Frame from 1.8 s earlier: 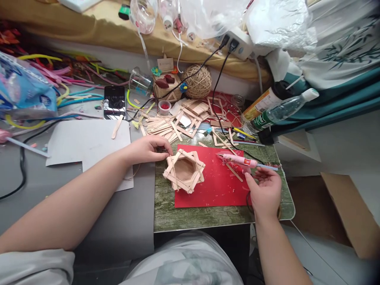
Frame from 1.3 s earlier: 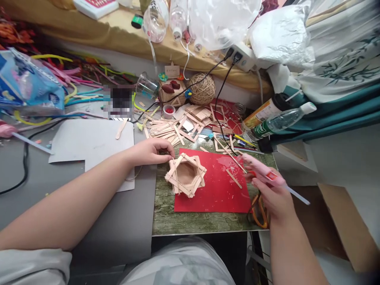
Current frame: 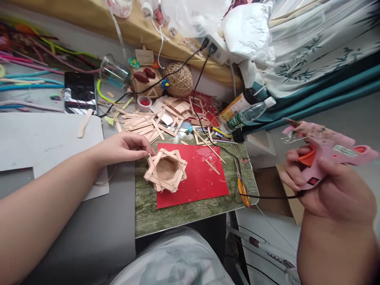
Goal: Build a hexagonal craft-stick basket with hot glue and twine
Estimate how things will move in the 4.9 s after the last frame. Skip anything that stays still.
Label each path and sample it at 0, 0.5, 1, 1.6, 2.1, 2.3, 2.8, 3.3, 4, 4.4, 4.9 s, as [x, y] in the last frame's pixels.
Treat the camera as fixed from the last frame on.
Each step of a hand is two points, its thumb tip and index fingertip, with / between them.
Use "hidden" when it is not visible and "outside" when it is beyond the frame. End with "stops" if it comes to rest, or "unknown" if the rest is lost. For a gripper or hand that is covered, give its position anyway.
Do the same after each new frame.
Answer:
small pink hot glue gun: [324, 148] [233, 148] [206, 165] [207, 165] [207, 165] [207, 165] [207, 165] [200, 163] [186, 157] stops
orange-handled scissors: [242, 187] [242, 187] [242, 187] [236, 181] [244, 188] [254, 189] [251, 176] [248, 181] stops
length of thin twine: [109, 177] [108, 178] [109, 178] [112, 176] [112, 176] [113, 176] [113, 176] [105, 177] [101, 180] stops
left hand: [150, 157]/[151, 155] [150, 156]/[151, 155] [151, 155]/[151, 155] [150, 154]/[149, 155] [149, 153]/[150, 155] [149, 154]/[150, 156] [150, 153]/[149, 155] [148, 159]/[148, 156] [141, 160]/[147, 157] stops
right hand: [318, 157]/[304, 153] [225, 157]/[222, 153] [204, 169]/[203, 164] [235, 183]/[241, 178] [243, 191]/[241, 181] [254, 190]/[251, 180] [244, 176]/[244, 169] unknown

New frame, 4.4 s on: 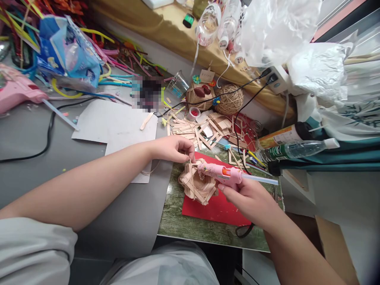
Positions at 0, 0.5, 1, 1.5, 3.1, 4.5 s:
small pink hot glue gun: [221, 173] [221, 174] [221, 173] [223, 174] hidden [250, 187]
length of thin twine: [151, 169] [151, 169] [152, 170] [152, 170] [159, 168] [154, 168]
left hand: [185, 162]/[190, 162] [186, 162]/[191, 162] [186, 162]/[192, 162] [186, 162]/[192, 162] [196, 162]/[194, 161] [195, 161]/[193, 160]
right hand: [219, 185]/[214, 188] [219, 184]/[207, 179] [218, 183]/[206, 174] [221, 184]/[212, 184] unknown

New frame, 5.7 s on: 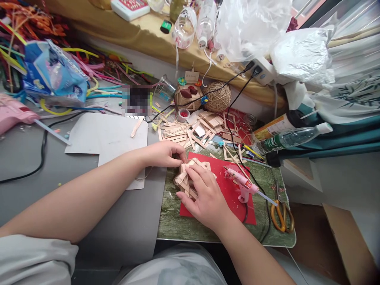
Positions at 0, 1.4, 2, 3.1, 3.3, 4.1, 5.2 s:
star-shaped craft-stick basket: [191, 177] [194, 178] [195, 178] [194, 180] [194, 180] [195, 181] [206, 189]
length of thin twine: [145, 174] [145, 174] [145, 174] [145, 175] [145, 175] [145, 175] [143, 153]
left hand: [179, 163]/[184, 165] [179, 163]/[185, 164] [179, 163]/[185, 164] [179, 164]/[184, 165] [179, 163]/[185, 164] [183, 164]/[186, 164] [197, 168]/[199, 170]
right hand: [180, 192]/[185, 168] [192, 202]/[187, 202] [191, 206]/[186, 205] [204, 182]/[205, 164] [202, 182]/[205, 164] [204, 174]/[200, 165] [223, 185]/[226, 174]

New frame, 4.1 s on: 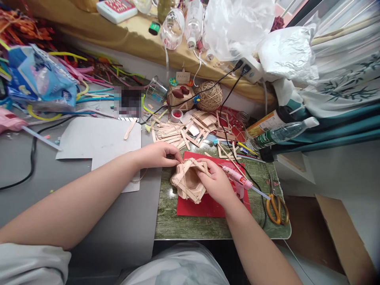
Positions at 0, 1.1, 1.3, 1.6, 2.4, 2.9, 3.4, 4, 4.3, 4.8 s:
star-shaped craft-stick basket: [191, 180] [203, 187] [203, 187] [198, 179] [211, 160] [209, 159] [193, 170] [194, 172] stops
length of thin twine: [140, 177] [135, 155] [136, 153] [135, 154] [141, 158] [195, 174] hidden hidden hidden hidden
left hand: [177, 164]/[181, 164] [190, 167]/[192, 169] [190, 165]/[192, 168] [189, 161]/[188, 164] [191, 166]/[190, 169] [191, 175]/[183, 178] [179, 184]/[174, 192] [187, 182]/[183, 182] [184, 180]/[181, 182] [186, 185]/[185, 187]
right hand: [199, 172]/[195, 163] [216, 182]/[218, 171] [217, 182]/[219, 171] [214, 173]/[216, 164] [222, 158]/[223, 152] [219, 157]/[223, 150] [203, 165]/[201, 157] [200, 166]/[194, 159] [201, 167]/[205, 154] [191, 190]/[186, 186]

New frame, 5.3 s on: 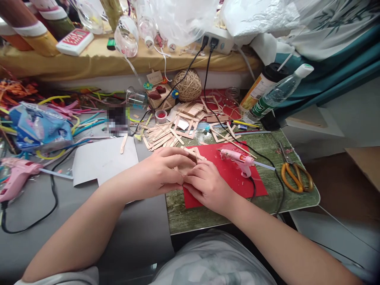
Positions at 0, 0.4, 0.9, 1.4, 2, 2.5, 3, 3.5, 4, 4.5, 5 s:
orange-handled scissors: [293, 173] [293, 173] [293, 173] [293, 173] [293, 173] [293, 173] [293, 173] [293, 173] [292, 170] [267, 180] [227, 195]
left hand: [181, 185]/[187, 185] [179, 174]/[180, 175] [184, 181]/[191, 181] [179, 172]/[178, 175] [177, 172]/[178, 175] [178, 176]/[178, 177] [179, 174]/[181, 176] [176, 171]/[178, 172] [176, 173]/[181, 172] [180, 173]/[182, 174] [179, 173]/[179, 175]
right hand: [187, 184]/[180, 180] [187, 184]/[178, 181] [186, 184]/[180, 182] [186, 184]/[179, 181] [186, 185]/[180, 181] [187, 185]/[181, 182] [187, 186]/[180, 180] [209, 203]/[211, 203] [293, 179]/[300, 168] unknown

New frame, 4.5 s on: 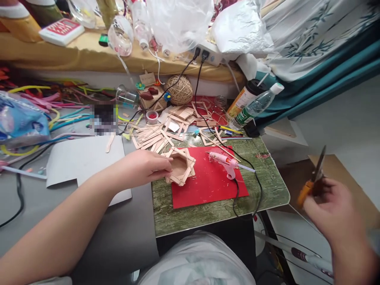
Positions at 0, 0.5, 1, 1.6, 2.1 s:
orange-handled scissors: [248, 181] [212, 195] [207, 190] [202, 186] [200, 184]
left hand: [169, 173]/[171, 174] [168, 173]/[168, 176] [166, 175]/[165, 179] [164, 176]/[163, 179] [164, 174]/[162, 177]

